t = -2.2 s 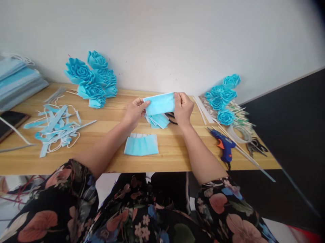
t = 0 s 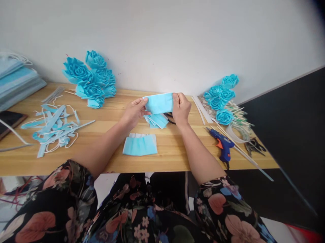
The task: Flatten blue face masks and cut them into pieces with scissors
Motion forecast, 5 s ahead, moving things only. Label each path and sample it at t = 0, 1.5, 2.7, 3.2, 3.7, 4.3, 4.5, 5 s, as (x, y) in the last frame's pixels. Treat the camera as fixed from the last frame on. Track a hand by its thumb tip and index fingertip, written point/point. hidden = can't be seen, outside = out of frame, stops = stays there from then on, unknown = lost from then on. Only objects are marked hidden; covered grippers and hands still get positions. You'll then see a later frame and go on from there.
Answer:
blue face mask piece: (159, 103) (159, 103) (156, 111) (159, 104) (156, 113) (155, 113) (156, 114) (153, 107)
left hand: (150, 98)/(148, 103) (149, 98)/(144, 106) (161, 112)/(152, 109) (145, 96)/(143, 96) (158, 108)/(154, 109) (157, 107)/(153, 105) (159, 110)/(155, 111) (154, 101)/(149, 103)
right hand: (175, 92)/(174, 102) (175, 93)/(174, 102) (163, 98)/(162, 104) (172, 93)/(170, 102) (157, 102)/(158, 106) (158, 102)/(156, 103) (156, 104)/(154, 104) (154, 104)/(153, 106)

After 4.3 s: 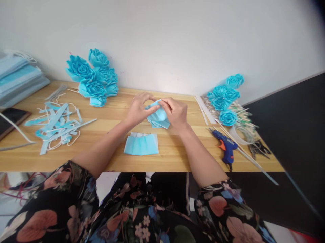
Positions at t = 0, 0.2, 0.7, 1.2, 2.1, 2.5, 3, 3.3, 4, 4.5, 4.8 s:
blue face mask piece: (157, 112) (158, 113) (156, 107) (155, 108) (150, 108) (152, 120) (161, 103) (161, 103) stops
left hand: (160, 107)/(155, 104) (161, 110)/(157, 110) (156, 100)/(151, 103) (157, 101)/(156, 102) (153, 96)/(150, 99) (159, 108)/(157, 111) (153, 99)/(147, 105) (153, 98)/(147, 104) (152, 95)/(146, 103) (153, 98)/(148, 102) (151, 100)/(146, 102)
right hand: (160, 101)/(158, 103) (158, 103)/(157, 104) (156, 104)/(155, 105) (153, 107)/(156, 110) (171, 93)/(161, 94) (156, 103)/(161, 107) (176, 91)/(176, 97) (174, 92)/(175, 102) stops

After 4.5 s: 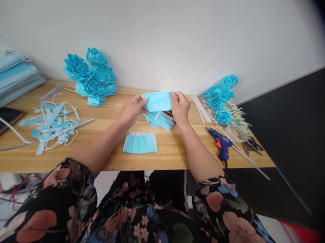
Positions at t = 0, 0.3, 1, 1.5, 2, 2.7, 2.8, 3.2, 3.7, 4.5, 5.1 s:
blue face mask piece: (158, 101) (157, 103) (157, 103) (157, 102) (158, 102) (157, 102) (158, 102) (157, 102) (158, 102) (157, 102) (153, 110)
left hand: (151, 98)/(146, 101) (150, 99)/(145, 102) (149, 99)/(144, 102) (148, 99)/(144, 102) (149, 100)/(146, 103) (149, 100)/(145, 102) (148, 100)/(145, 103) (148, 99)/(145, 104) (149, 100)/(146, 104) (147, 94)/(145, 102) (151, 93)/(151, 94)
right hand: (172, 91)/(173, 101) (171, 92)/(172, 103) (171, 92)/(172, 103) (171, 92)/(172, 103) (173, 92)/(173, 102) (172, 92)/(172, 101) (172, 92)/(172, 101) (172, 92)/(173, 102) (172, 92)/(173, 102) (172, 92)/(174, 103) (161, 97)/(162, 104)

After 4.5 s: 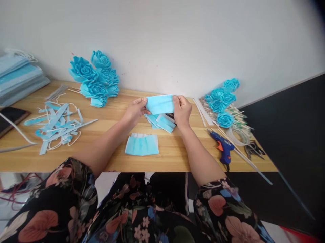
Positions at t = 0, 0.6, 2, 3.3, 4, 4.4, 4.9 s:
blue face mask piece: (160, 104) (155, 112) (147, 103) (162, 105) (163, 104) stops
left hand: (150, 96)/(148, 104) (154, 95)/(154, 96) (145, 90)/(146, 95) (154, 103)/(149, 107) (157, 103)/(155, 105) (164, 107)/(163, 109) (162, 105)/(161, 106)
right hand: (175, 95)/(176, 105) (164, 100)/(165, 107) (143, 119)/(152, 122) (178, 93)/(177, 102) (179, 92)/(178, 102) (175, 94)/(175, 103) (178, 94)/(177, 103)

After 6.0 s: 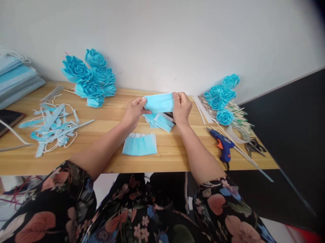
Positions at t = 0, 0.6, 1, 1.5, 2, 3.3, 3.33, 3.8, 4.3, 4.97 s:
blue face mask piece: (159, 103) (154, 113) (154, 116) (150, 103) (142, 102) (152, 118) stops
left hand: (149, 96)/(146, 104) (155, 99)/(154, 100) (160, 107)/(156, 111) (149, 93)/(149, 98) (141, 88)/(141, 97) (158, 107)/(155, 111) (159, 107)/(154, 111) (159, 109)/(155, 114) (159, 110)/(154, 115) (158, 108)/(151, 114)
right hand: (175, 91)/(175, 101) (160, 99)/(160, 105) (155, 102)/(156, 102) (149, 110)/(153, 114) (146, 110)/(148, 117) (158, 100)/(159, 104) (158, 100)/(159, 104) (158, 101)/(159, 106) stops

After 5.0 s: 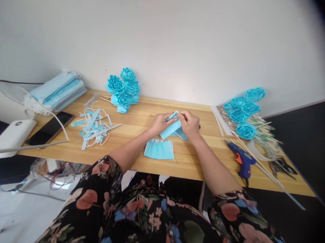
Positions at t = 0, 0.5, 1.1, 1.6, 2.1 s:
blue face mask piece: (171, 126) (176, 119) (179, 113) (178, 111) (221, 107)
left hand: (177, 119)/(170, 123) (174, 116)/(168, 121) (171, 110)/(167, 113) (171, 105)/(167, 108) (166, 159)/(167, 161)
right hand: (178, 114)/(177, 117) (187, 109)/(186, 113) (192, 107)/(189, 110) (193, 107)/(192, 115) (217, 99)/(210, 109)

